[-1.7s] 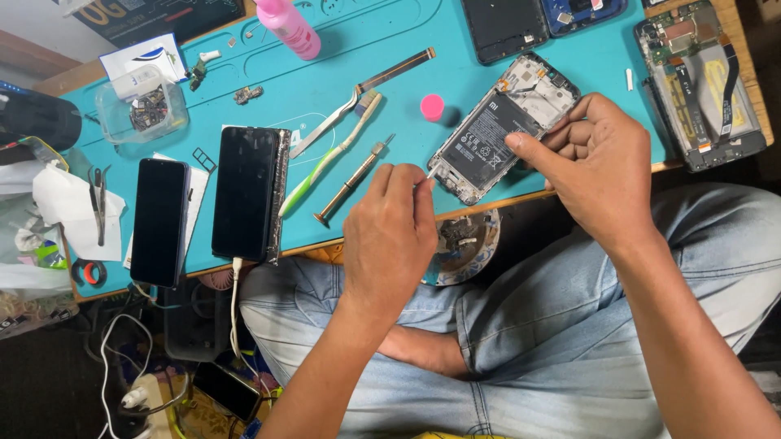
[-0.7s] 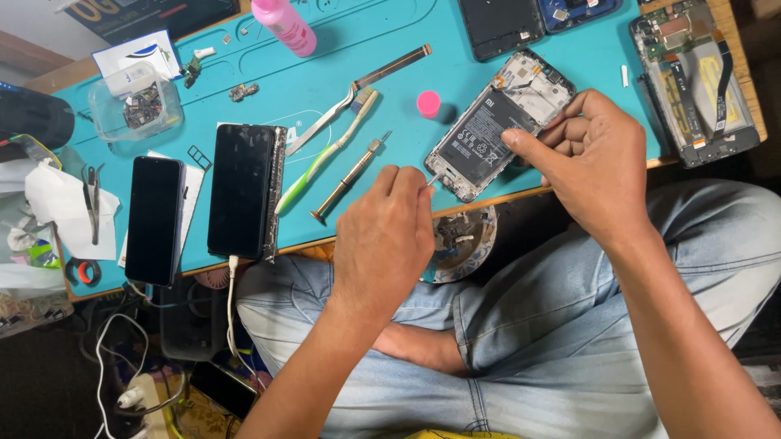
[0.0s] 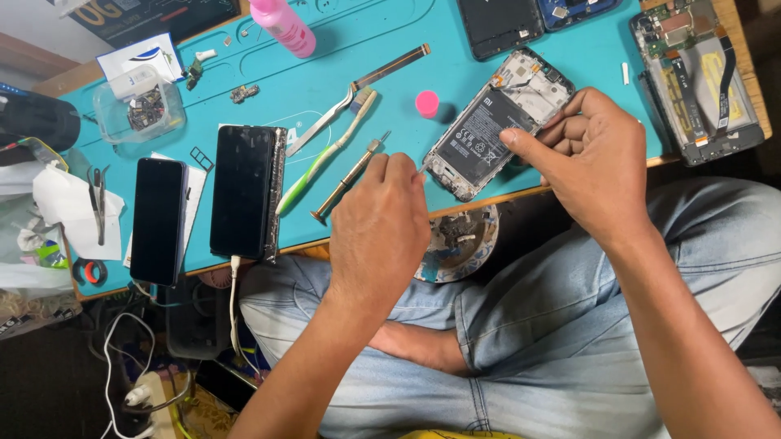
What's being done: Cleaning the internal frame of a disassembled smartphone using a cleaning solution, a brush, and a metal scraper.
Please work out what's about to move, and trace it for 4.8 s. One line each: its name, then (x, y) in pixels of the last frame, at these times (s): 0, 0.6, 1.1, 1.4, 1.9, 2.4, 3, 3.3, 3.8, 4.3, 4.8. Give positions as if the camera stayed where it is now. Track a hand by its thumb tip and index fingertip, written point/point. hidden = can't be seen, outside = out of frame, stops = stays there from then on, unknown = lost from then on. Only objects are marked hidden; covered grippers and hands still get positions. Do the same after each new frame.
left hand: (418, 178)/(408, 189) (424, 178)/(414, 189) (423, 177)/(411, 188) (416, 178)/(402, 190) (422, 185)/(411, 193) (412, 174)/(398, 190) (416, 174)/(401, 193) (387, 188)/(403, 193) (425, 178)/(411, 191) stops

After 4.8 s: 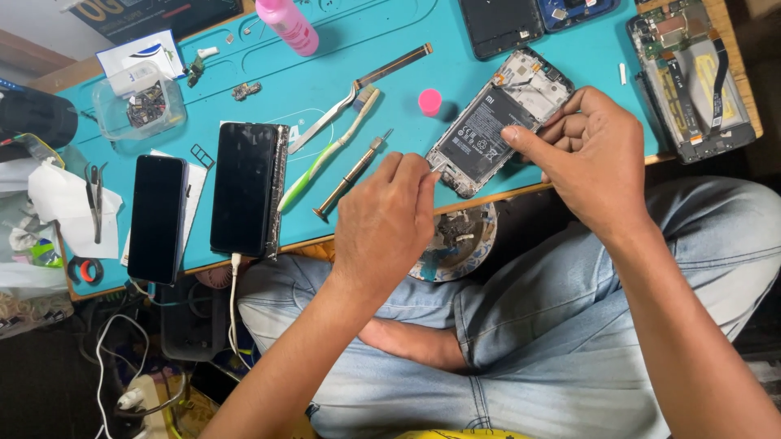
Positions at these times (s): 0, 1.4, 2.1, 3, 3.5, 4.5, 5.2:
left hand: (432, 173)/(419, 186) (434, 189)/(423, 201) (433, 187)/(423, 199) (411, 199)/(423, 195) (411, 198)/(424, 192) (436, 176)/(426, 173) (421, 162)/(419, 180)

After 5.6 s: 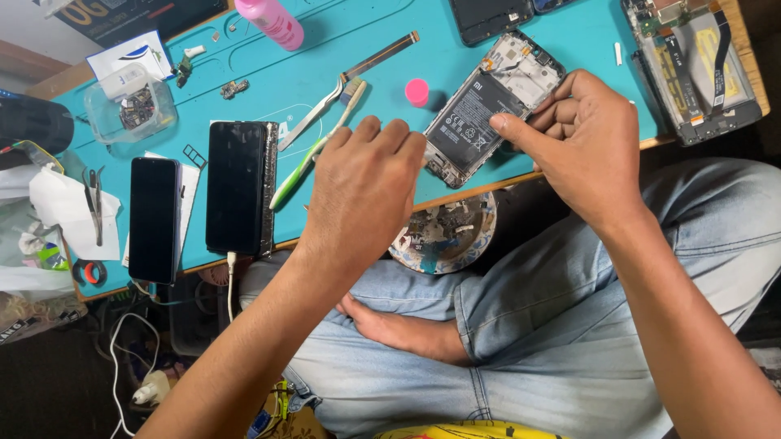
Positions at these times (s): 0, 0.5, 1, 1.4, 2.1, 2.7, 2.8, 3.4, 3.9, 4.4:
thin metal scraper: (426, 161) hidden hidden hidden hidden (417, 207) (423, 207) (429, 188) (437, 190) (420, 191)
left hand: (412, 149)/(406, 163) (391, 179)/(407, 178) (401, 160)/(413, 173) (402, 161)/(416, 173) (402, 150)/(408, 164) (417, 210)/(417, 205) (425, 208)/(427, 204) (427, 191)/(428, 190) (432, 195)/(433, 193) (420, 194)/(419, 194)
right hand: (494, 117)/(545, 121) (495, 118)/(544, 120) (496, 119)/(548, 123) (495, 120)/(546, 123) (495, 119)/(544, 125) (514, 97)/(550, 87) (513, 95)/(550, 83) (515, 97)/(551, 85) (513, 101)/(550, 91) (514, 104)/(551, 95)

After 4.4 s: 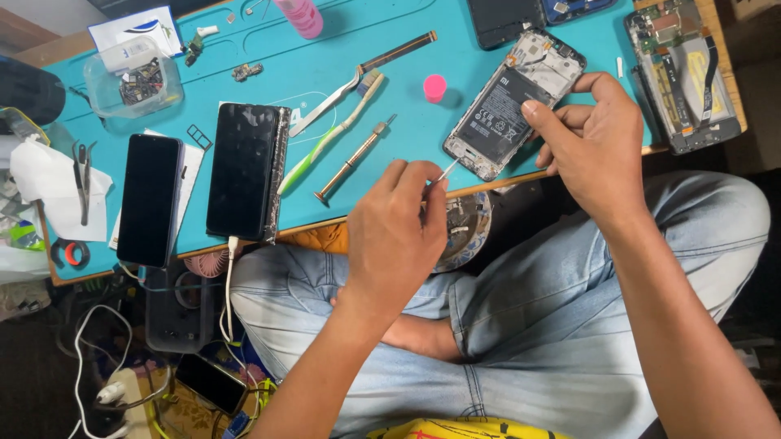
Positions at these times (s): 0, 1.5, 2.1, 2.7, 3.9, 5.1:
thin metal scraper: (437, 180) (451, 177) (464, 175) (465, 175) (465, 172) (464, 187)
left hand: (438, 183)/(436, 183) (456, 176)/(454, 171) (461, 179)/(463, 174) (464, 178)/(463, 175) (465, 176)/(462, 177) (465, 189)/(465, 186)

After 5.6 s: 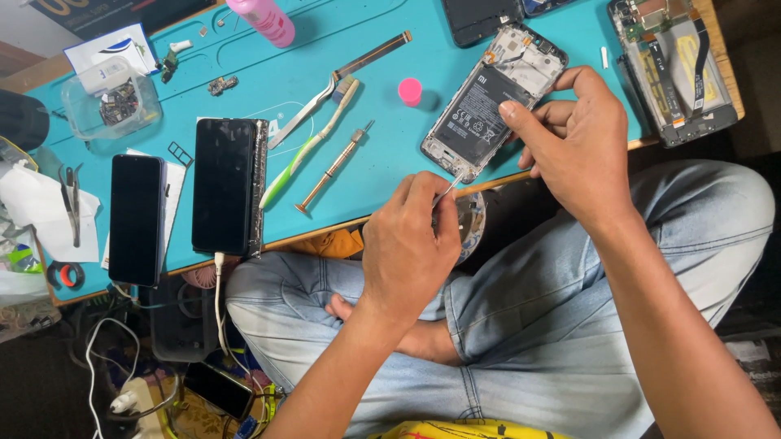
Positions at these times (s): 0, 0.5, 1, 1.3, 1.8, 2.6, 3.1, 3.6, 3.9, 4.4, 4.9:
thin metal scraper: (443, 195) (442, 194) (440, 195) (437, 195) (292, 108) (289, 104) stops
pink squeeze bottle: (264, 18) (264, 18) (264, 18) (264, 18) (264, 18) (261, 5) (392, 172) (392, 171) (394, 169) (412, 181) (419, 183)
left hand: (443, 196)/(441, 195) (444, 196)/(441, 194) (439, 195)/(439, 196) (438, 197)/(437, 194) (281, 121)/(286, 100) (285, 26)/outside (394, 191)/(389, 153) (387, 189)/(391, 154) (385, 186)/(393, 153) (402, 202)/(411, 165) (411, 205)/(421, 165)

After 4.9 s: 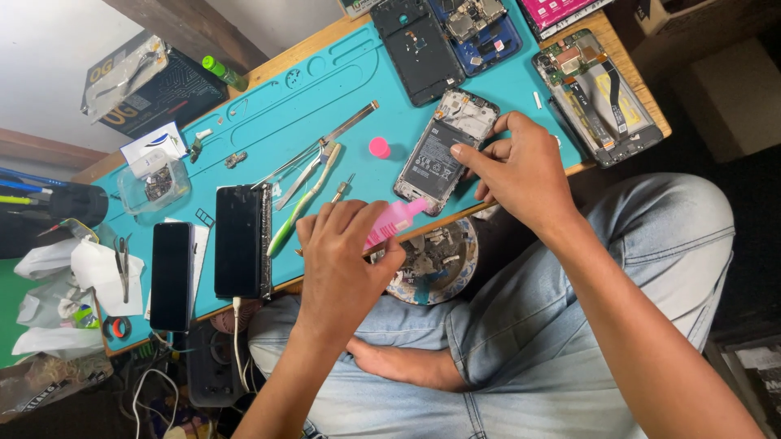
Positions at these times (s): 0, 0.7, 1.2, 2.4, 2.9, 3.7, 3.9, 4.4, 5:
pink squeeze bottle: (390, 222) (285, 121) stops
green and white toothbrush: (305, 200) (305, 200) (301, 211) (407, 258) (406, 258) (383, 253) (413, 259) (428, 227) (368, 238)
left hand: (387, 241)/(388, 207) (300, 137)/(268, 111) (303, 218)/(306, 208) (402, 268)/(417, 252) (405, 267)/(415, 252) (384, 253)/(398, 241) (412, 267)/(424, 253) (424, 240)/(436, 218) (368, 245)/(375, 231)

